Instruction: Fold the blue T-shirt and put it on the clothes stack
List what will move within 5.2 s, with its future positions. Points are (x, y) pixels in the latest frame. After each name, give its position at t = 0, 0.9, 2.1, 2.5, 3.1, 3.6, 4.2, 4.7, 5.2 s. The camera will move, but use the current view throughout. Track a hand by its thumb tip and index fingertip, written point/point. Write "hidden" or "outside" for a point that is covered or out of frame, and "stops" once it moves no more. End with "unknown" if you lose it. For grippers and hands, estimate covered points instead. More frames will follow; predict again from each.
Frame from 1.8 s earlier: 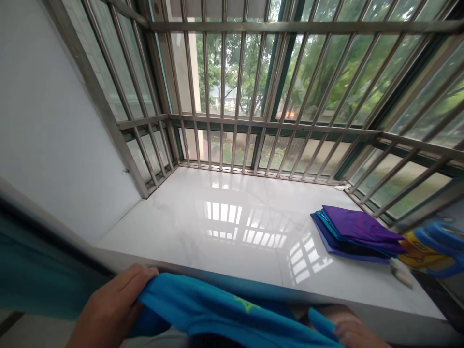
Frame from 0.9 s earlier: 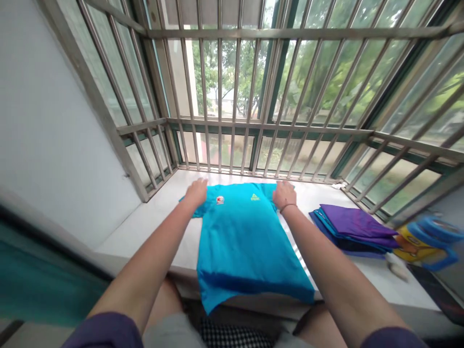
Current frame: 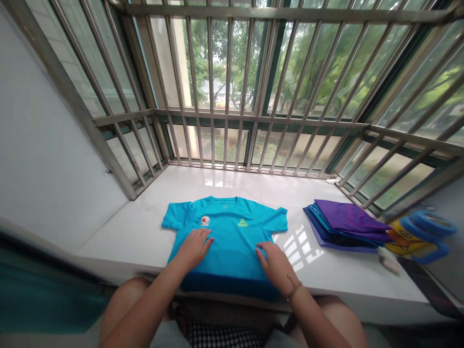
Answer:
left hand: (211, 239)/(213, 232) (237, 209)/(238, 202) (236, 198)/(235, 188) (173, 215)/(165, 217) (191, 250)/(195, 237) (192, 241)/(202, 239) (178, 236)/(185, 230) (181, 230)/(188, 227) (215, 204)/(214, 196)
right hand: (256, 250)/(255, 248) (258, 228)/(256, 226) (269, 222)/(270, 223) (231, 254)/(227, 253) (228, 246)/(227, 241) (216, 201)/(219, 194) (210, 196)/(211, 192) (217, 250)/(218, 250) (213, 251)/(214, 251)

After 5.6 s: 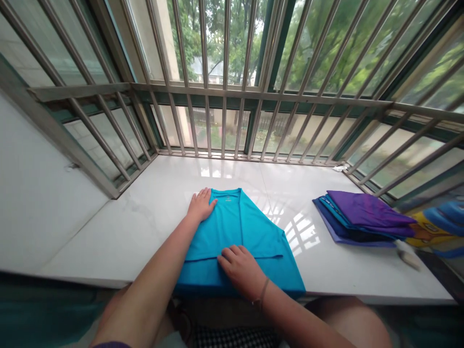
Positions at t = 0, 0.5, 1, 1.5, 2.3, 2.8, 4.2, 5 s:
blue T-shirt: (232, 242) (230, 245) (229, 244) (230, 244) (230, 246) (231, 254) (233, 250) (233, 250)
left hand: (215, 199)/(211, 189) (219, 250)/(222, 233) (218, 234)/(220, 219) (218, 224)/(211, 208) (212, 191)/(209, 191) (201, 251)/(203, 250) (209, 210)/(202, 209) (204, 207)/(205, 204)
right hand: (222, 267)/(220, 262) (244, 251)/(246, 253) (243, 242)/(242, 230) (252, 231)/(257, 214) (238, 190)/(241, 190) (258, 248)/(256, 248) (264, 208)/(263, 208) (267, 209)/(266, 210)

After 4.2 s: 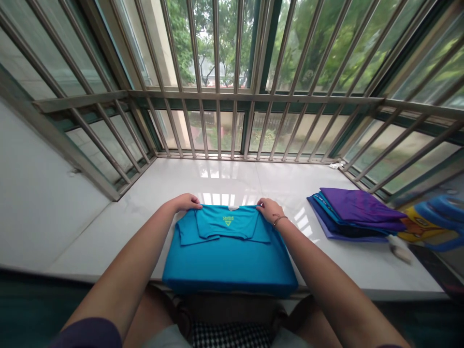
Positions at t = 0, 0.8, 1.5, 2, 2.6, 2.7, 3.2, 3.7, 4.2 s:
blue T-shirt: (228, 247) (228, 247) (228, 246) (228, 245) (229, 245) (228, 245) (228, 247) (232, 236) (231, 244)
left hand: (205, 209)/(198, 208) (200, 206)/(201, 204) (203, 208)/(201, 201) (196, 216)/(200, 210) (205, 229)/(206, 232) (206, 233)/(206, 235) (202, 210)/(200, 208) (200, 187)/(199, 187) (189, 269)/(192, 251)
right hand: (258, 206)/(258, 206) (262, 207)/(261, 208) (256, 206)/(258, 203) (251, 225)/(251, 225) (251, 229)/(249, 230) (251, 234)/(250, 234) (255, 209)/(256, 207) (263, 188)/(262, 188) (268, 267)/(264, 250)

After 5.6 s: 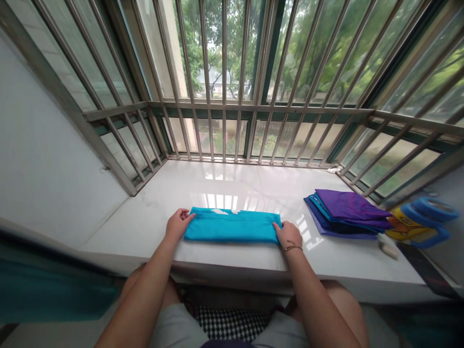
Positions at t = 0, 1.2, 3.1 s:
blue T-shirt: (233, 226) (235, 240) (346, 202)
left hand: (194, 215)/(188, 214) (201, 221)/(202, 226) (203, 221)/(201, 228)
right hand: (274, 223)/(279, 229) (196, 266)/(207, 240) (329, 188)/(337, 190)

